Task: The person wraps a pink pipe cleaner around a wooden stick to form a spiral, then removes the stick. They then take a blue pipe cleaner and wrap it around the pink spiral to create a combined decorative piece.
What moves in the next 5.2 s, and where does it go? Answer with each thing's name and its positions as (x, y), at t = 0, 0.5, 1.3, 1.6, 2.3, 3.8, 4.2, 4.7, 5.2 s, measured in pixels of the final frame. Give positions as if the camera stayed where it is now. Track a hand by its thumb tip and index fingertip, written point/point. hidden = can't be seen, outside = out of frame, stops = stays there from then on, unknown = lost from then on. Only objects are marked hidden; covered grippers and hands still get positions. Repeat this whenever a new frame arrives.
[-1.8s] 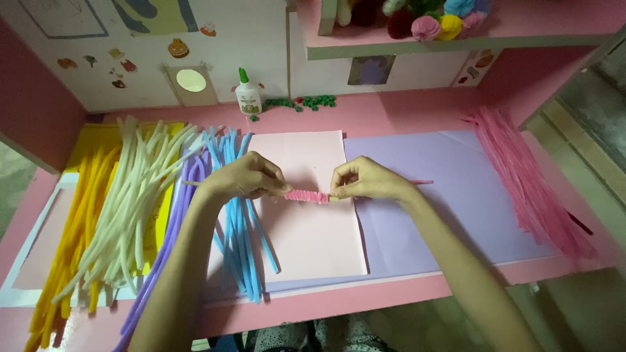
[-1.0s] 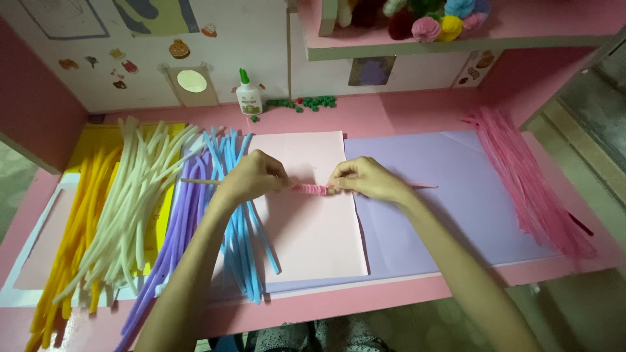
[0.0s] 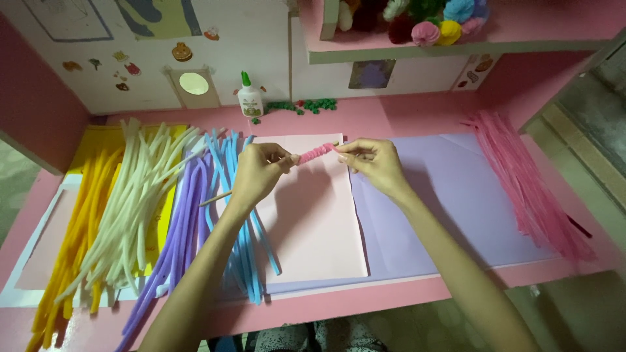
pink pipe cleaner spiral: (316, 153) (316, 151) (315, 160) (313, 172) (312, 189) (317, 156) (319, 151) (321, 151) (312, 170)
wooden stick: (271, 173) (277, 171) (277, 173) (272, 180) (261, 187) (268, 172) (273, 174) (279, 173) (271, 180)
left hand: (294, 162)/(295, 161) (289, 161)/(296, 162) (291, 164)/(288, 171) (287, 172)/(287, 178) (281, 188)/(288, 188) (295, 166)/(292, 166) (297, 160)/(296, 165) (294, 162)/(294, 166) (284, 171)/(280, 180)
right hand: (340, 157)/(336, 147) (340, 154)/(340, 145) (337, 158)/(336, 157) (334, 170)/(334, 170) (334, 188)/(334, 185) (341, 158)/(338, 150) (342, 154)/(342, 149) (341, 148)/(341, 151) (329, 164)/(330, 173)

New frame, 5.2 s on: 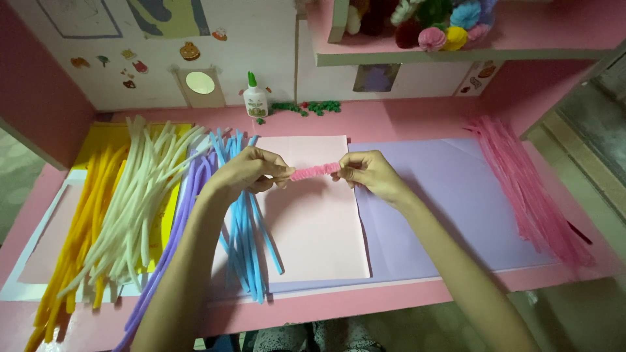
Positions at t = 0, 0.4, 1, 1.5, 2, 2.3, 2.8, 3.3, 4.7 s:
pink pipe cleaner spiral: (317, 171) (309, 185) (310, 202) (317, 192) (320, 172) (323, 160) (326, 149) (326, 153) (332, 157)
wooden stick: (276, 181) (264, 185) (265, 192) (265, 184) (268, 175) (273, 171) (278, 171) (283, 172) (298, 171)
left hand: (289, 172)/(285, 181) (285, 183)/(280, 188) (280, 194)/(287, 195) (290, 187)/(290, 189) (292, 173)/(292, 175) (294, 166)/(297, 166) (301, 158)/(300, 159) (295, 161)/(298, 165) (307, 174)/(308, 160)
right hand: (333, 166)/(334, 174) (326, 187)/(330, 190) (332, 205)/(332, 204) (339, 191)/(342, 189) (344, 173)/(342, 171) (347, 162)/(344, 157) (352, 154)/(350, 146) (348, 153)/(351, 145) (351, 149)/(350, 141)

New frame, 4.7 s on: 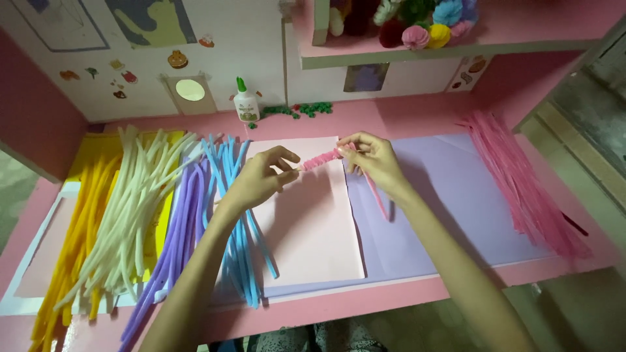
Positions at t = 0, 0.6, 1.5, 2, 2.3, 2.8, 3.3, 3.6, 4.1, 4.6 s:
pink pipe cleaner spiral: (323, 158) (337, 146) (337, 144) (321, 156) (319, 161) (326, 152) (315, 157) (319, 165) (322, 186) (327, 193)
wooden stick: (289, 174) (295, 156) (298, 156) (306, 161) (303, 166) (288, 165) (280, 176) (285, 176) (290, 189) (291, 194)
left hand: (297, 177)/(298, 162) (286, 161)/(287, 162) (289, 160)/(288, 161) (297, 166)/(297, 162) (317, 176)/(314, 148) (321, 154)/(324, 150) (316, 155)/(312, 156) (317, 159)/(312, 163) (324, 186)/(321, 188) (329, 198)/(325, 198)
right hand: (341, 150)/(340, 142) (362, 133)/(360, 133) (359, 136)/(357, 135) (342, 147)/(338, 153) (335, 151)/(331, 156) (330, 155)/(327, 154) (322, 164)/(323, 175) (332, 169)/(334, 183) (334, 182)/(338, 185) (334, 184)/(337, 186)

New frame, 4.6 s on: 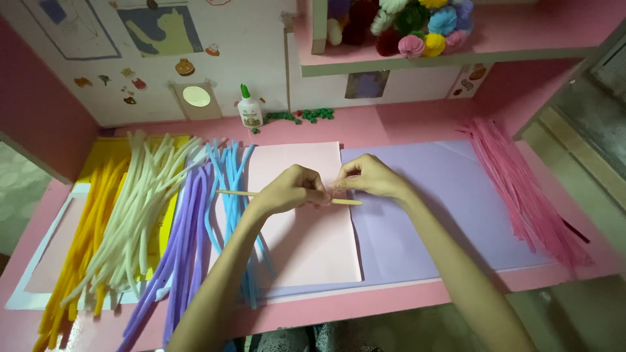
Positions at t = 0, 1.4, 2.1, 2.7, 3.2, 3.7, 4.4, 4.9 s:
pink pipe cleaner spiral: (327, 197) (319, 174) (317, 167) (315, 181) (313, 205) (317, 212) (323, 182) (316, 165)
wooden stick: (291, 197) (280, 190) (281, 186) (282, 191) (285, 202) (282, 204) (273, 193) (273, 190)
left hand: (327, 201)/(324, 201) (315, 175)/(310, 178) (308, 167)/(308, 170) (309, 177)/(307, 181) (316, 199)/(314, 203) (326, 209)/(318, 213) (314, 189)/(312, 190) (313, 168)/(307, 173)
right hand: (334, 187)/(337, 189) (331, 178)/(325, 178) (328, 180)/(322, 176) (327, 186)/(323, 184) (331, 202)/(333, 199) (330, 204)/(331, 201) (330, 182)/(331, 179) (327, 171)/(322, 166)

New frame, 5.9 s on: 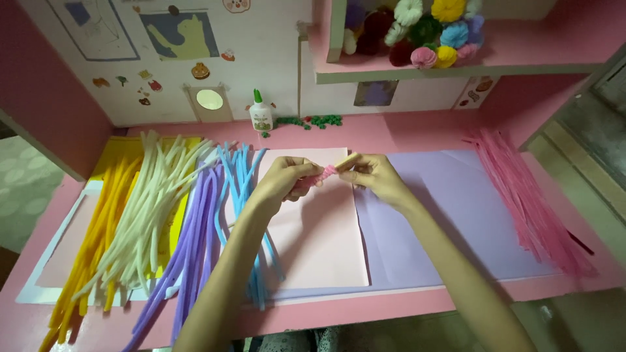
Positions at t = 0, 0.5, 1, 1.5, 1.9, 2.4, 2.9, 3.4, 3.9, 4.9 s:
pink pipe cleaner spiral: (324, 174) (322, 194) (321, 207) (329, 192) (328, 180) (325, 168) (325, 162) (326, 168) (325, 189) (327, 202)
wooden stick: (296, 187) (292, 197) (285, 201) (283, 195) (286, 192) (287, 190) (295, 188) (301, 186) (299, 197) (288, 204)
left hand: (318, 171)/(317, 177) (322, 188)/(321, 193) (324, 203)/(320, 206) (321, 195)/(320, 196) (325, 185)/(318, 186) (323, 171)/(319, 173) (319, 164)/(317, 167) (317, 169)/(314, 175) (321, 186)/(317, 191) (323, 202)/(321, 202)
right hand: (339, 175)/(337, 168) (336, 193)/(336, 188) (334, 200)/(337, 195) (340, 188)/(341, 185) (340, 182)/(337, 180) (338, 171)/(333, 165) (339, 167)/(337, 158) (338, 168)/(339, 162) (337, 189)/(335, 180) (339, 199)/(340, 198)

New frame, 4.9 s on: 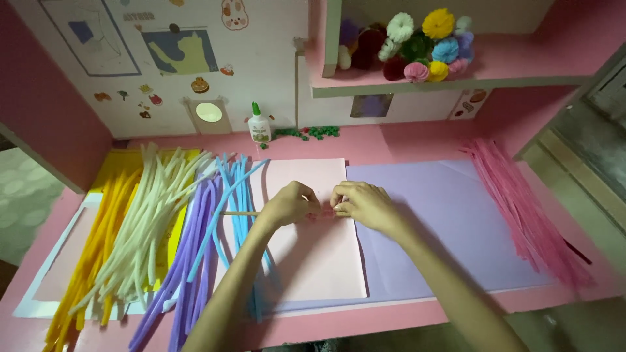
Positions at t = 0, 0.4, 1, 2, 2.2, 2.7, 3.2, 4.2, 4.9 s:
pink pipe cleaner spiral: (325, 212) (329, 201) (336, 183) (330, 176) (329, 174) (329, 174) (328, 183) (351, 173) (353, 169)
wooden stick: (286, 214) (291, 210) (298, 212) (309, 197) (308, 197) (309, 194) (312, 198) (334, 188) (327, 187)
left hand: (320, 212)/(319, 212) (322, 206)/(322, 207) (328, 184)/(330, 189) (325, 177)/(324, 182) (322, 177)/(322, 182) (325, 175)/(325, 182) (324, 181)/(327, 186) (334, 177)/(341, 192) (324, 191)/(324, 188)
right hand: (337, 209)/(337, 208) (339, 200)/(340, 199) (345, 178)/(343, 178) (342, 169)/(341, 162) (342, 166)/(344, 162) (341, 164)/(342, 164) (342, 168)/(340, 158) (374, 152)/(375, 156) (386, 146)/(384, 150)

